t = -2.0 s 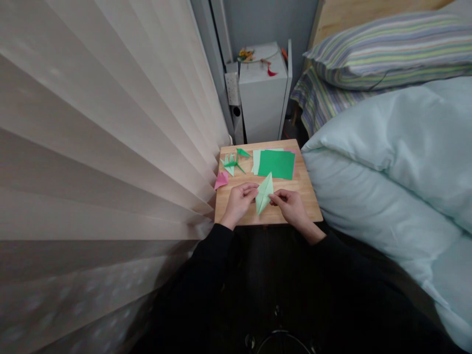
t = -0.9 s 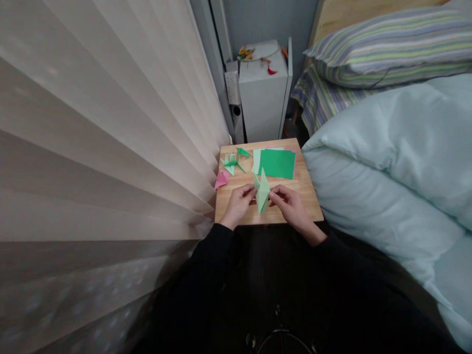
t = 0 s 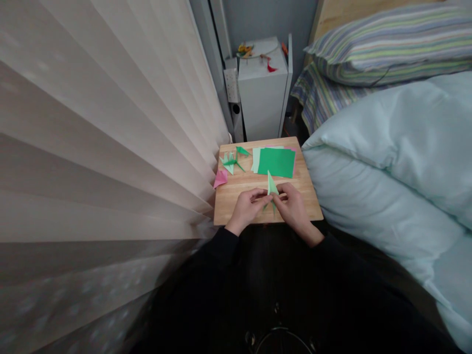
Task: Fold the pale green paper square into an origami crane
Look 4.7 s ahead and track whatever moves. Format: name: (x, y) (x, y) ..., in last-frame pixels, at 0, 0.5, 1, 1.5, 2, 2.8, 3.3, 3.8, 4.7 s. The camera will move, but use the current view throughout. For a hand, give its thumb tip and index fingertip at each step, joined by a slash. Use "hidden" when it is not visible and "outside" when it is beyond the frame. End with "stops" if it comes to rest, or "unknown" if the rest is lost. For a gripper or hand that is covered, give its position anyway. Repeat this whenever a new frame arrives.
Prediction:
pale green folded origami paper: (271, 191) (267, 191) (266, 195) (268, 193) (268, 194) (266, 202) (266, 197) (275, 207) (273, 210)
left hand: (273, 197)/(271, 195) (267, 193)/(264, 194) (267, 198)/(266, 196) (268, 196)/(263, 190) (273, 200)/(269, 199) (261, 188)/(255, 197) (260, 190)/(254, 195) (283, 206)/(272, 208) (278, 206)/(267, 210)
right hand: (271, 193)/(273, 196) (267, 196)/(269, 195) (265, 199)/(267, 198) (265, 198)/(275, 200) (268, 196)/(275, 196) (267, 199)/(276, 211) (273, 198)/(278, 202) stops

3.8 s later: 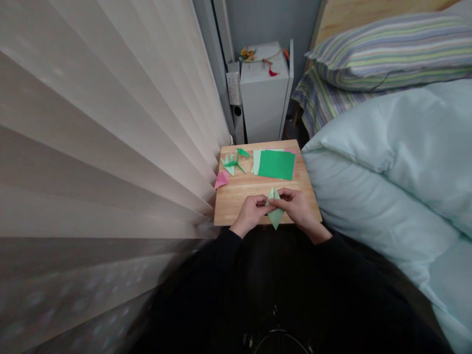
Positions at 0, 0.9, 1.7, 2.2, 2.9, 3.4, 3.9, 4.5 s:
pale green folded origami paper: (275, 208) (273, 211) (275, 211) (270, 196) (269, 193) (268, 192) (266, 193) (266, 198)
left hand: (282, 208)/(272, 210) (278, 207)/(267, 211) (282, 210)/(273, 210) (272, 197)/(266, 198) (266, 196)/(264, 193) (276, 199)/(270, 189) (267, 191)/(268, 188) (273, 202)/(266, 195)
right hand: (267, 201)/(272, 200) (268, 197)/(275, 202) (273, 191)/(277, 196) (277, 188)/(278, 190) (271, 191)/(276, 198) (269, 192)/(274, 198) (266, 197)/(270, 200) (270, 201)/(277, 181)

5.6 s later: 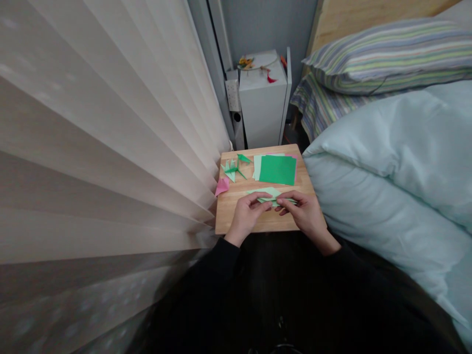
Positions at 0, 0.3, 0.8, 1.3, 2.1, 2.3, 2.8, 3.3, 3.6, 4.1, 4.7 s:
left hand: (274, 203)/(272, 197) (276, 204)/(273, 198) (273, 202)/(270, 199) (275, 205)/(271, 197) (272, 203)/(267, 188) (272, 203)/(269, 195) (272, 200)/(268, 199) (272, 202)/(269, 191) (271, 198)/(268, 198) (272, 198)/(265, 201) (273, 199)/(263, 202)

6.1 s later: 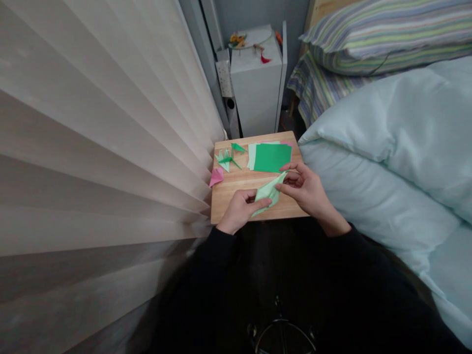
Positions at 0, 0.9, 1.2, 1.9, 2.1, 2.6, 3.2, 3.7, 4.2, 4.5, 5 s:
pale green folded origami paper: (268, 195) (270, 187) (266, 188) (265, 189) (265, 189) (266, 190) (265, 194) (266, 199) (268, 203) stops
left hand: (275, 202)/(271, 202) (275, 184)/(270, 190) (271, 183)/(266, 184) (269, 181)/(266, 181) (269, 180)/(265, 182) (268, 179)/(266, 183) (265, 180)/(265, 183) (265, 180)/(263, 182) (269, 183)/(269, 181) (270, 186)/(268, 181) (270, 186)/(266, 184)
right hand: (274, 187)/(281, 173) (270, 187)/(275, 186) (268, 191)/(274, 181) (268, 192)/(272, 187) (268, 190)/(272, 187) (266, 191)/(275, 184) (262, 195)/(270, 197) (262, 196)/(269, 199) (265, 189)/(270, 194) stops

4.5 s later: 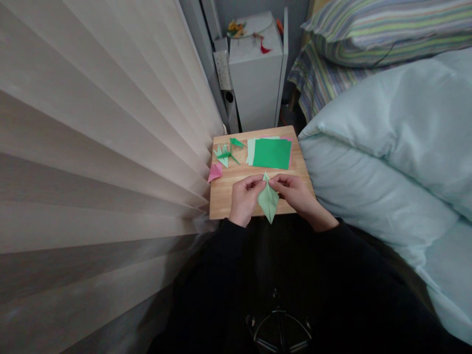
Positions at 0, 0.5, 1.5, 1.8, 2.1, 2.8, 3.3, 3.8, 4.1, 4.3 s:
left hand: (268, 182)/(267, 177) (269, 182)/(265, 180) (269, 180)/(267, 181) (269, 178)/(266, 181) (264, 176)/(262, 178) (269, 180)/(266, 182) (265, 177)/(263, 182) (263, 178)/(254, 177) (262, 179)/(260, 179) (264, 180)/(260, 178)

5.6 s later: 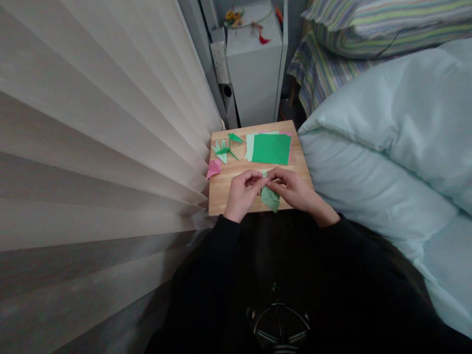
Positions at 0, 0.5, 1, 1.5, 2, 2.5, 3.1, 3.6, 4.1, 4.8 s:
pale green folded origami paper: (270, 195) (270, 195) (271, 194) (269, 190) (270, 192) (271, 189) (267, 188) (267, 187) (265, 185) (263, 182)
left hand: (270, 179)/(265, 181) (269, 179)/(266, 181) (263, 173)/(261, 177) (267, 173)/(262, 178) (266, 175)/(260, 185) (249, 166)/(247, 173) (260, 175)/(256, 177) (263, 174)/(259, 182) (269, 177)/(263, 175) (267, 175)/(261, 172)
right hand: (264, 182)/(265, 186) (263, 183)/(266, 187) (264, 184)/(266, 185) (264, 183)/(268, 184) (263, 182)/(268, 186) (267, 181)/(272, 187) (266, 182)/(270, 186) (265, 182)/(267, 184) (263, 181)/(269, 175) (264, 177)/(271, 186)

